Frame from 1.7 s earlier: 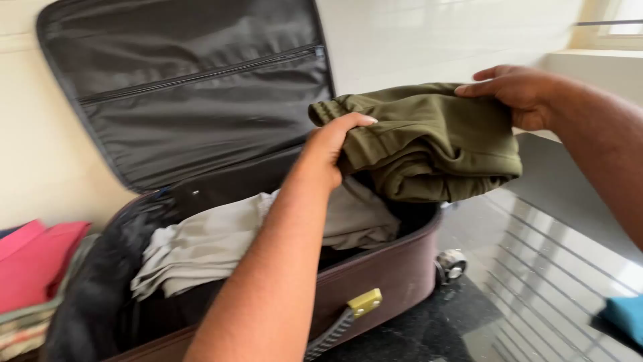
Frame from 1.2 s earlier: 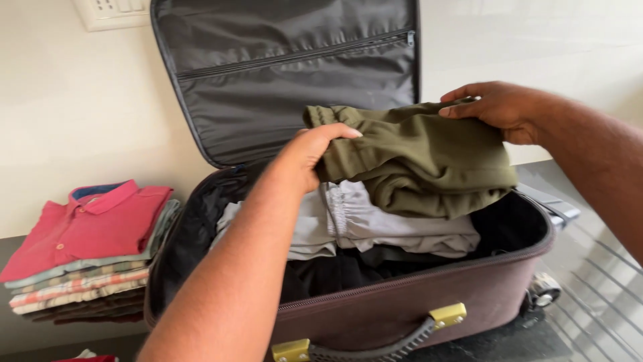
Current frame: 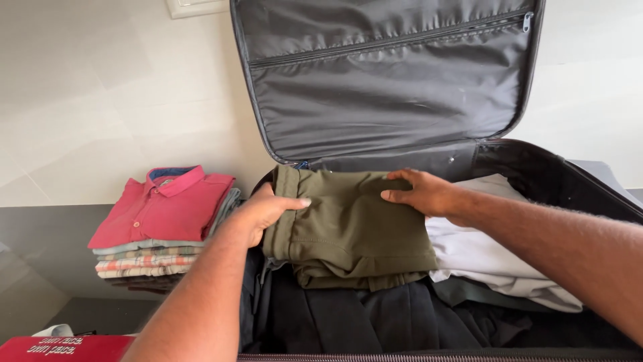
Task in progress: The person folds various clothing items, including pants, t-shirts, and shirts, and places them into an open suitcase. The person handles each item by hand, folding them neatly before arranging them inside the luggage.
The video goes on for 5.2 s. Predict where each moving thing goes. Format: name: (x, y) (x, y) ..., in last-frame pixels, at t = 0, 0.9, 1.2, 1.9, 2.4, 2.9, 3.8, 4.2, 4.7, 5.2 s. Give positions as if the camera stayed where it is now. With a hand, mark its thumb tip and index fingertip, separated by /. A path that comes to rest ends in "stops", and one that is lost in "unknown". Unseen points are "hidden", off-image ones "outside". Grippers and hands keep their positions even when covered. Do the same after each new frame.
olive green folded pants: (352, 227) (344, 229) (343, 227) (353, 232) (354, 233) (353, 237) (343, 237) (343, 237) (346, 240) (347, 241)
left hand: (307, 204)/(288, 190) (287, 201)/(266, 167) (283, 193)/(263, 175) (276, 209)/(261, 191) (334, 200)/(330, 170) (333, 210)/(308, 178) (347, 254)/(321, 195) (332, 283)/(318, 202) (299, 210)/(281, 190) (301, 218)/(288, 203)
right hand: (379, 195)/(390, 180) (383, 209)/(379, 180) (387, 212)/(385, 182) (389, 212)/(386, 188) (370, 209)/(372, 166) (357, 216)/(362, 179) (361, 251)/(352, 196) (367, 285)/(344, 215) (387, 208)/(401, 178) (382, 216)/(383, 177)

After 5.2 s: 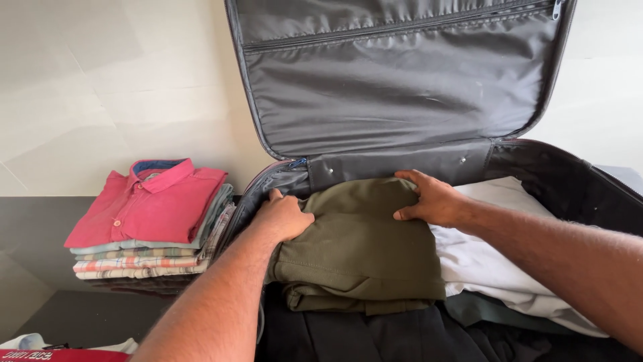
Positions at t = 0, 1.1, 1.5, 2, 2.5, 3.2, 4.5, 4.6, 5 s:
olive green folded pants: (358, 244) (354, 242) (351, 239) (354, 231) (355, 234) (352, 246) stops
left hand: (308, 218)/(293, 201) (309, 223)/(324, 191) (307, 209)/(302, 183) (305, 193)/(305, 166) (304, 197)/(302, 162) (321, 284)/(317, 197) (347, 224)/(317, 185) (342, 225)/(313, 190) (344, 227)/(304, 197)
right hand: (396, 218)/(397, 176) (396, 212)/(368, 187) (394, 194)/(380, 170) (393, 198)/(397, 164) (401, 207)/(385, 169) (386, 268)/(366, 202) (373, 222)/(375, 181) (374, 225)/(379, 184) (376, 224)/(384, 186)

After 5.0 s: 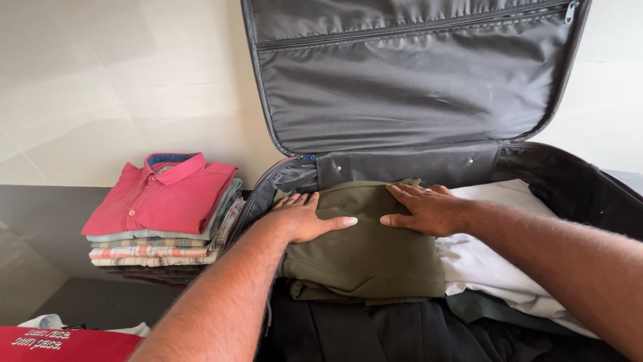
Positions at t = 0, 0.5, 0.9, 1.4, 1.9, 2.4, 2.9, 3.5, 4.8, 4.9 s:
left hand: (353, 223)/(314, 193) (366, 241)/(341, 189) (354, 294)/(348, 205) (331, 298)/(338, 207) (330, 300)/(334, 204) (364, 276)/(347, 207) (461, 250)/(463, 207) outside unknown
right hand: (385, 220)/(393, 183) (393, 257)/(379, 188) (420, 309)/(371, 217) (373, 300)/(357, 217) (376, 300)/(357, 218) (457, 305)/(405, 222) (580, 278)/(562, 189) outside unknown

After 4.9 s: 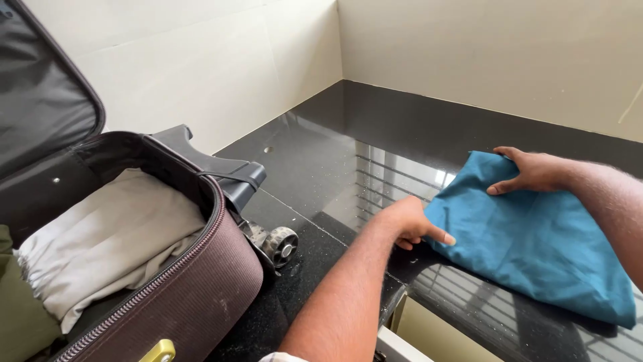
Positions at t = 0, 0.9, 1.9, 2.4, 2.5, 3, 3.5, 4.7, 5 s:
teal folded garment: (528, 235) (423, 204) (415, 147) (304, 87) (262, 90) outside outside (28, 234) (37, 231)
left hand: (451, 244)/(423, 233) (371, 197)/(358, 186) (373, 151)/(340, 122) (275, 79)/(249, 71) (234, 81)/(212, 73) outside outside outside outside
right hand: (490, 192)/(498, 148) (441, 174)/(456, 170) (436, 114)/(474, 64) (346, 47)/(378, 18) (310, 51)/(346, 22) (85, 117)/(138, 76) (50, 166)/(89, 120) (64, 162)/(62, 156) (75, 189)/(85, 172)

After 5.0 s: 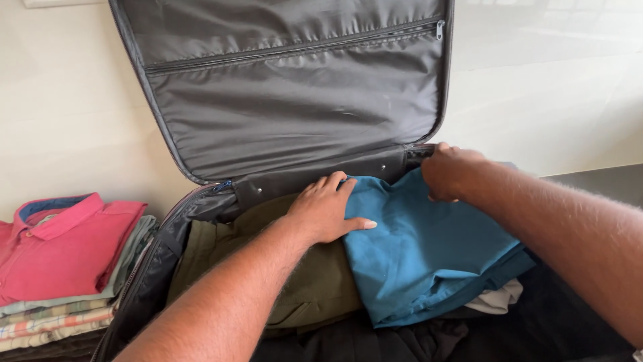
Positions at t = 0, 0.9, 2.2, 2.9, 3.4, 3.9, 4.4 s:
teal folded garment: (430, 244) (428, 246) (430, 246) (431, 249) (434, 253) (437, 257) (425, 248)
left hand: (372, 227)/(350, 177) (369, 230)/(342, 181) (412, 272)/(389, 213) (384, 241)/(351, 189) (380, 243)/(343, 189) (382, 233)/(353, 188) (400, 311)/(399, 214)
right hand: (433, 201)/(443, 188) (430, 208)/(438, 179) (460, 255)/(419, 182) (405, 218)/(397, 175) (401, 227)/(404, 181) (409, 238)/(403, 186) (483, 291)/(413, 208)

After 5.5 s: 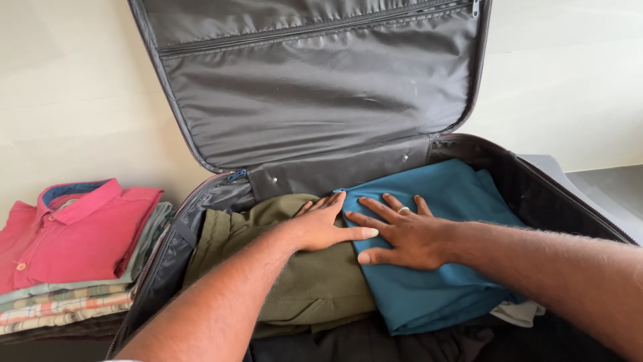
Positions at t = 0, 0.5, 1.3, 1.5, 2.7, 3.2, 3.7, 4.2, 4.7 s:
olive green folded pants: (296, 269) (296, 269) (296, 269) (296, 269) (284, 236) (280, 235) (287, 262) stops
left hand: (369, 235)/(338, 189) (372, 225)/(343, 183) (319, 247)/(282, 201) (296, 246)/(252, 210) (200, 264)/(216, 243) (214, 245)/(221, 230) (302, 277)/(282, 216) (337, 300)/(310, 231) (317, 286)/(294, 226)
right hand: (362, 260)/(350, 214) (388, 211)/(410, 173) (357, 244)/(359, 197) (345, 256)/(343, 206) (197, 359)/(178, 283) outside/(180, 303) (335, 277)/(328, 218) (347, 307)/(339, 234) (351, 300)/(337, 238)

